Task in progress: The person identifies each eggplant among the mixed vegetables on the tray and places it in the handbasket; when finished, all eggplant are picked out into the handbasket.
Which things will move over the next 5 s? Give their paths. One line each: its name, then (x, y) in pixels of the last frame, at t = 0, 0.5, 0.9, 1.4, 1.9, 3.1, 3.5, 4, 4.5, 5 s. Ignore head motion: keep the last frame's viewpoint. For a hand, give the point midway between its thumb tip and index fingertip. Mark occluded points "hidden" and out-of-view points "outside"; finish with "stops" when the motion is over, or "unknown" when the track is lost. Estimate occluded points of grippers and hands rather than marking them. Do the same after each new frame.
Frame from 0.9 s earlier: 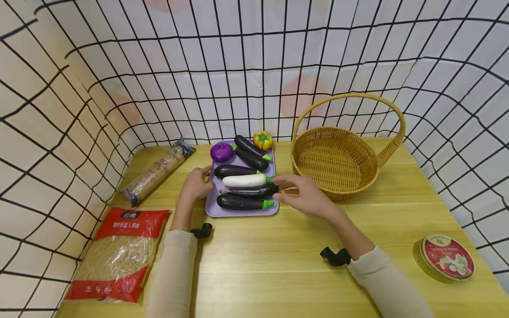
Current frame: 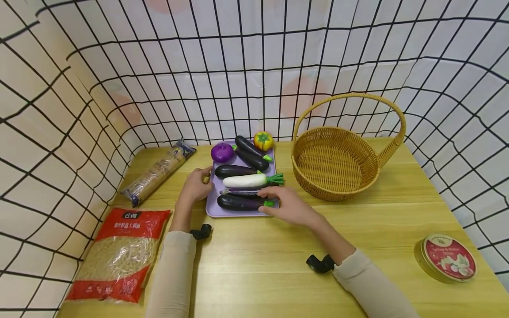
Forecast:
dark eggplant with green stem: (243, 203) (242, 204) (242, 205) (253, 199) (278, 182) (325, 149) stops
right hand: (262, 202) (256, 206) (256, 207) (269, 197) (294, 182) (340, 151) (338, 150) (338, 149) (324, 159) (293, 175)

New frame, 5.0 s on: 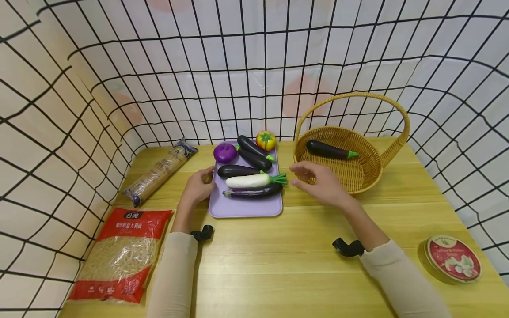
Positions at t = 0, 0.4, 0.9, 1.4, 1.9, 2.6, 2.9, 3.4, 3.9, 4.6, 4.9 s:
slender purple eggplant with pale stem: (254, 193) (254, 193) (254, 193) (254, 194) (251, 197) (255, 193) (264, 186) (290, 175) (317, 170) (331, 160) (329, 160)
right hand: (295, 175) (283, 181) (275, 187) (270, 193) (262, 197) (266, 192) (277, 184) (303, 175) (329, 170) (343, 159) (341, 161)

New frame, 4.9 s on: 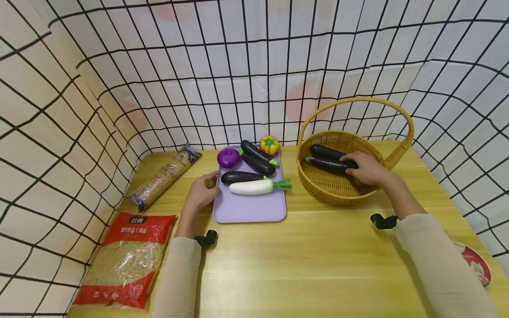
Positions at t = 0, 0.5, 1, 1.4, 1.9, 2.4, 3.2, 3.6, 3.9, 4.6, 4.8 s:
dark eggplant with green stem: (243, 178) (243, 178) (243, 178) (243, 178) (243, 178) (243, 178) (242, 177) (242, 180) (241, 182) (248, 176) (258, 172)
right hand: (345, 165) (344, 163) (330, 164) (304, 168) (274, 171) (263, 174) (253, 175) (250, 177) (250, 177) (257, 174) (267, 172)

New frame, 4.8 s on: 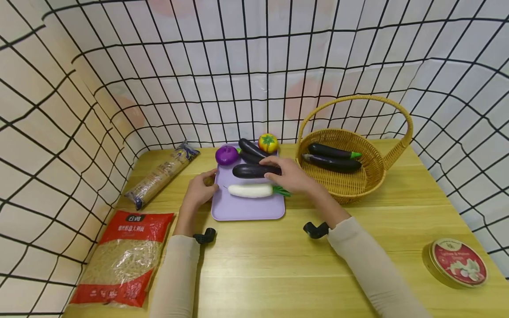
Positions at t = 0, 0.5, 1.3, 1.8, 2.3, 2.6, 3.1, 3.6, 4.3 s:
dark eggplant with green stem: (258, 170) (286, 168) (326, 167) (334, 165) (331, 172) stops
right hand: (266, 170) (293, 167) (334, 167) (341, 167) (337, 172) (336, 170) (322, 161) (291, 164) (270, 162)

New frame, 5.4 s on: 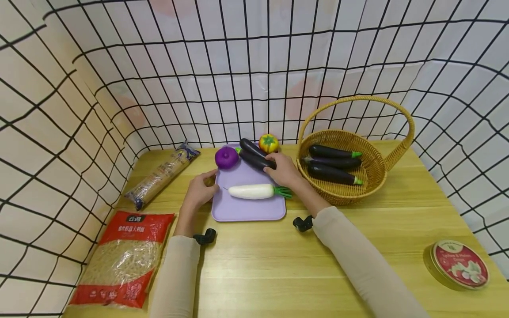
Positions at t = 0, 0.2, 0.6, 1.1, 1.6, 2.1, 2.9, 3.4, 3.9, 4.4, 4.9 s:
dark eggplant with green stem: (256, 161) (256, 160) (266, 161) (289, 165) (313, 169) (335, 175) (335, 185) stops
right hand: (268, 162) (270, 161) (281, 163) (307, 168) (331, 171) (352, 178) (339, 172) (302, 163) (277, 160) (271, 157) (269, 157)

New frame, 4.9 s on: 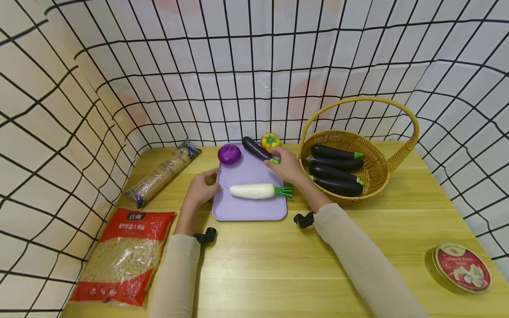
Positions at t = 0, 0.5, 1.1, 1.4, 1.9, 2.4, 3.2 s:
dark eggplant with green stem: (258, 149) (257, 150) (255, 149) (257, 147) (276, 152) (312, 161) (338, 171)
right hand: (271, 156) (268, 157) (270, 155) (273, 154) (295, 158) (333, 166) (359, 174)

